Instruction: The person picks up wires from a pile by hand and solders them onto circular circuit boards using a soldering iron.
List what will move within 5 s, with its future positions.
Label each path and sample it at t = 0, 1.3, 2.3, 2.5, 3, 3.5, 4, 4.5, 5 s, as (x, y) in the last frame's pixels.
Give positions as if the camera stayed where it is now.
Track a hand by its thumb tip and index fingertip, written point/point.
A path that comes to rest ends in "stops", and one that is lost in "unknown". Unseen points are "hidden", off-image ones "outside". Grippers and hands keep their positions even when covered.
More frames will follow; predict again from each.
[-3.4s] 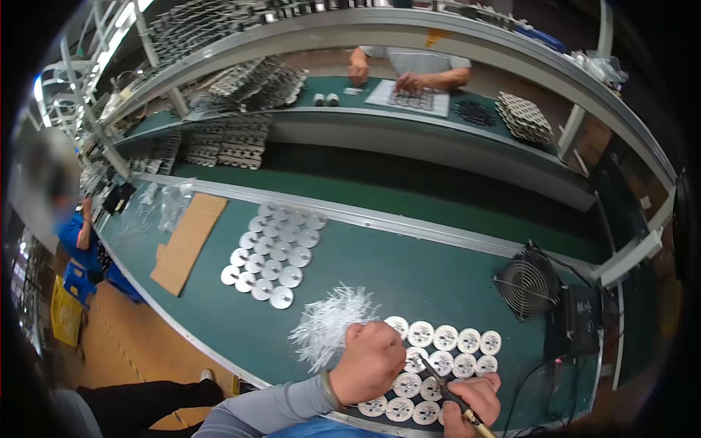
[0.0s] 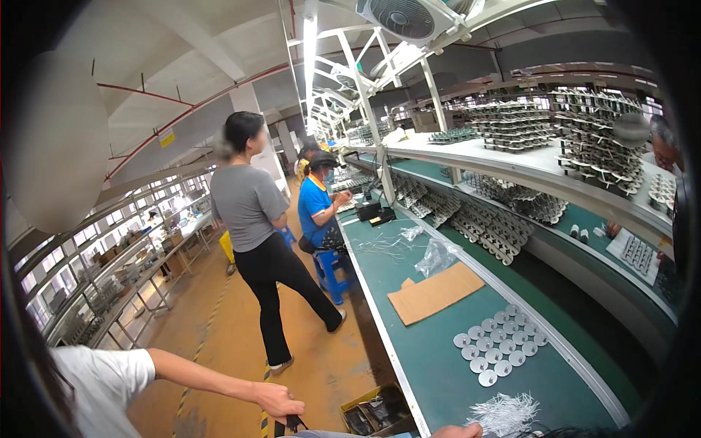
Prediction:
short white wire: hidden hidden hidden hidden hidden (500, 425) outside outside outside
left hand: (289, 425)/(295, 416) outside (502, 423)/(504, 423) (506, 417)/(507, 415) (507, 421)/(506, 419) (509, 414)/(507, 416) outside outside outside

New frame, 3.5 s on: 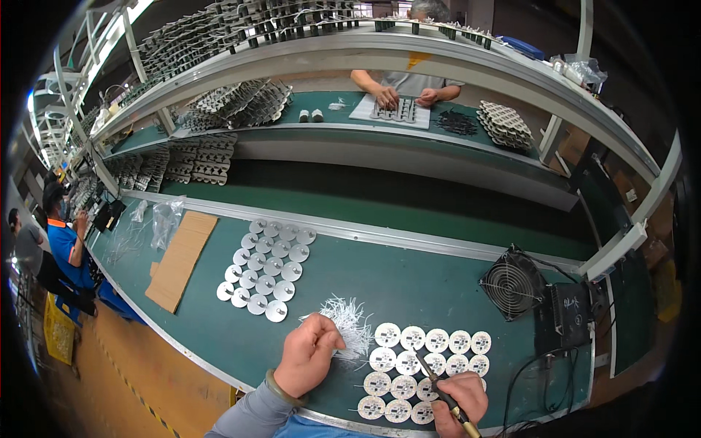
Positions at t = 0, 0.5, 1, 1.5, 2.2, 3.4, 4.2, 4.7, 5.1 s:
soldering iron: (440, 391) (429, 361) (428, 366) (439, 385) (421, 356) (442, 379) (448, 370) stops
short white wire: (334, 349) (397, 379) (399, 380) (391, 366) (402, 371) (400, 354) (399, 349) stops
left hand: (332, 333)/(332, 336) (388, 383)/(387, 383) (393, 385)/(393, 386) (385, 369)/(387, 365) (391, 375)/(392, 372) (394, 352)/(394, 352) stops
right hand: (433, 412)/(435, 403) (408, 387)/(414, 371) (403, 386)/(411, 373) (414, 410)/(422, 389) (406, 377)/(410, 363) (432, 384)/(441, 370) (438, 371)/(442, 362) stops

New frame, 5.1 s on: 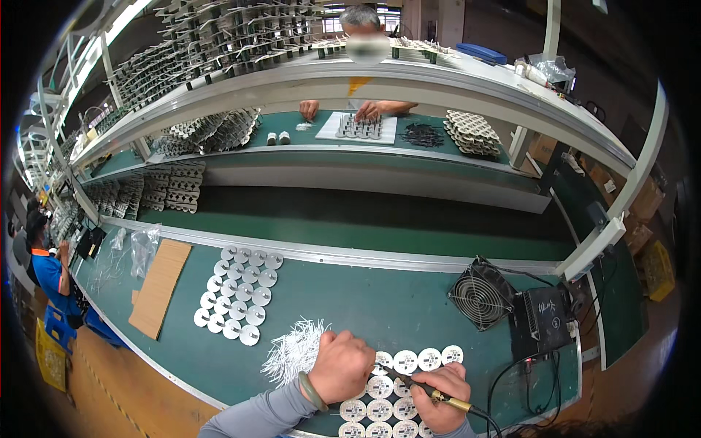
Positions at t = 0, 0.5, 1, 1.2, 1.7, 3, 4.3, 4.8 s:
soldering iron: (423, 387) (425, 380) (436, 381) (433, 380) (437, 381) (413, 386) (437, 392) (430, 396)
short white wire: hidden hidden hidden hidden (321, 377) (385, 400) (396, 366) (395, 366)
left hand: (363, 367)/(363, 370) (349, 344)/(348, 349) (315, 374)/(314, 374) (327, 386)/(324, 385) (317, 381)/(314, 380) (378, 410)/(379, 406) (387, 368)/(391, 368) (384, 371)/(388, 367)
right hand: (412, 391)/(418, 380) (415, 385)/(425, 374) (423, 384)/(433, 372) (422, 384)/(433, 371) (427, 387)/(439, 371) (386, 414)/(392, 395) (414, 411)/(420, 397) (417, 405)/(428, 390)

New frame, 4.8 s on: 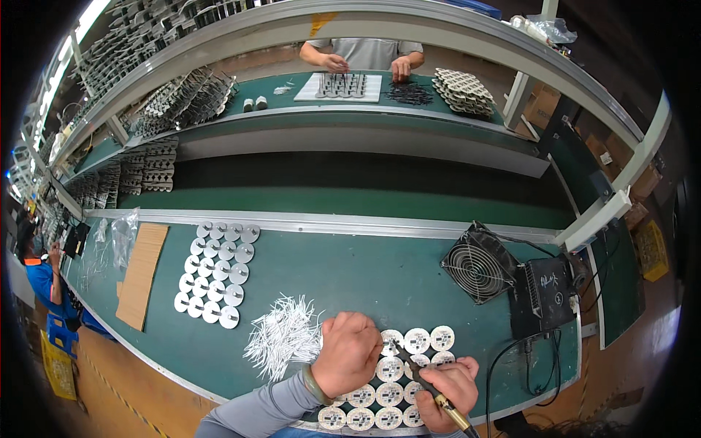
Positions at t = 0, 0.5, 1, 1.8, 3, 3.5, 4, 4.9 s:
soldering iron: (424, 381) (420, 380) (419, 381) (411, 388) (422, 381) (430, 378) (425, 380) (437, 373)
right hand: (410, 391)/(421, 373) (412, 386)/(419, 374) (412, 388)/(419, 376) (405, 395)/(408, 386) (414, 387)/(419, 377) (423, 383)/(428, 372) (417, 384)/(423, 373) (426, 382)/(436, 366)

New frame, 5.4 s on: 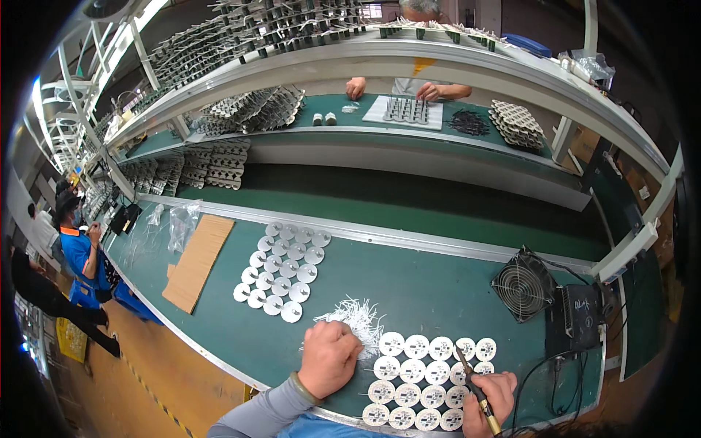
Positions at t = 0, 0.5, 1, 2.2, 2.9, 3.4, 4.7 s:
left hand: (356, 350)/(355, 348) (349, 337)/(349, 334) (347, 329)/(345, 329) (347, 328)/(344, 327) (361, 321)/(359, 321) (364, 318)/(365, 321) (364, 324)/(362, 323)
right hand: (459, 405)/(465, 386) (457, 406)/(464, 379) (470, 383)/(469, 379) (461, 396)/(471, 384) (470, 385)/(476, 360) (472, 388)/(480, 366) (476, 390)/(484, 375)

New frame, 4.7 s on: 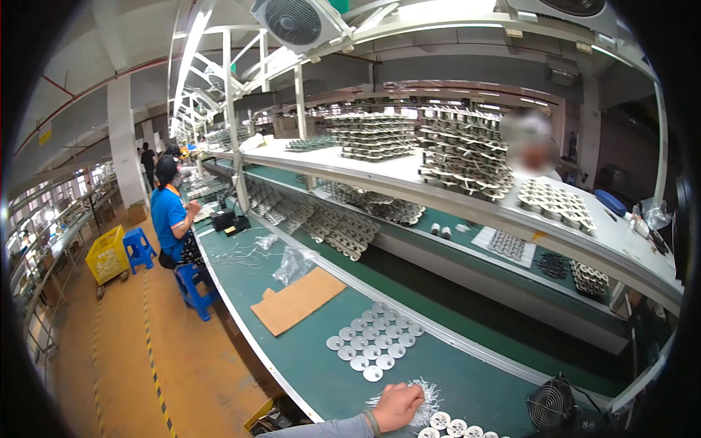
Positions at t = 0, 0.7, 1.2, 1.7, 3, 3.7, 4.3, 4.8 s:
short white wire: hidden hidden (409, 402) outside outside stops
left hand: (421, 401)/(420, 400) (420, 401)/(418, 401) (415, 408)/(413, 406) outside outside stops

